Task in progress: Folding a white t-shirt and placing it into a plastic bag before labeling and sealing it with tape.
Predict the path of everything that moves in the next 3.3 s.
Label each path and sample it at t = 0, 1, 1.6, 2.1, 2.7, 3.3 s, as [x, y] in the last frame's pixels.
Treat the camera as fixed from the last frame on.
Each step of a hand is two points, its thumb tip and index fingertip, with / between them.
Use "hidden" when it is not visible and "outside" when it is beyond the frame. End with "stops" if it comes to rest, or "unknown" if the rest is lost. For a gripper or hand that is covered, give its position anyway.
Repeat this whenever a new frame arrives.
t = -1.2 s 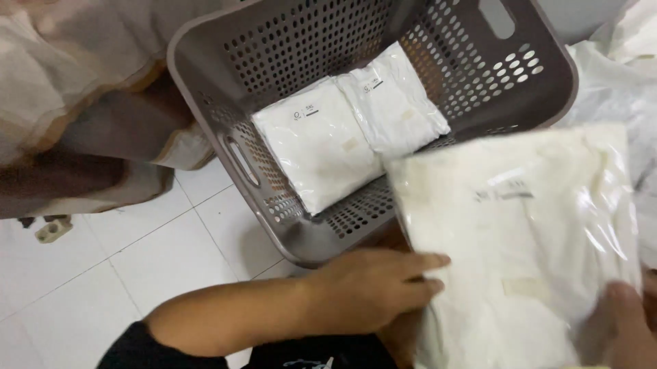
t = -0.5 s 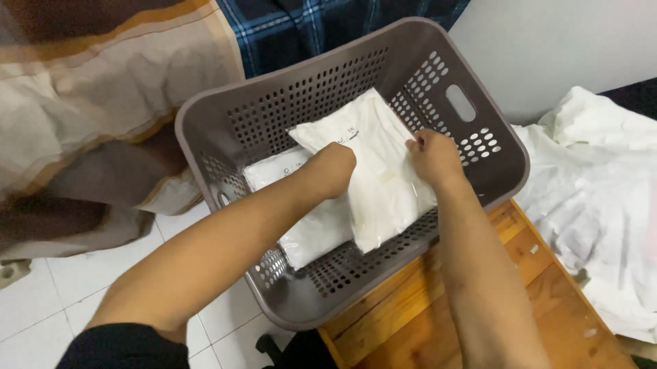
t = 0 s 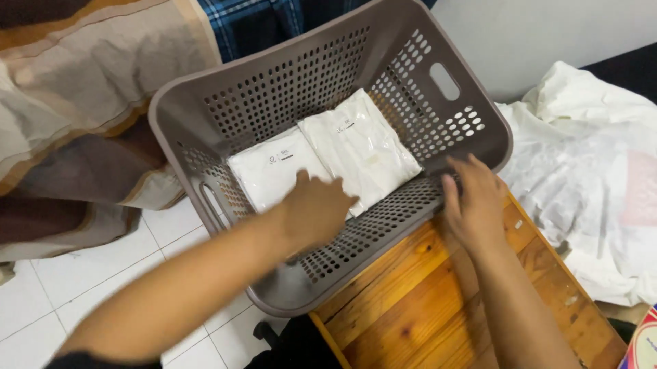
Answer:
left hand: [336, 217]/[341, 211] outside outside outside outside outside
right hand: [449, 179]/[451, 162] outside outside outside outside outside

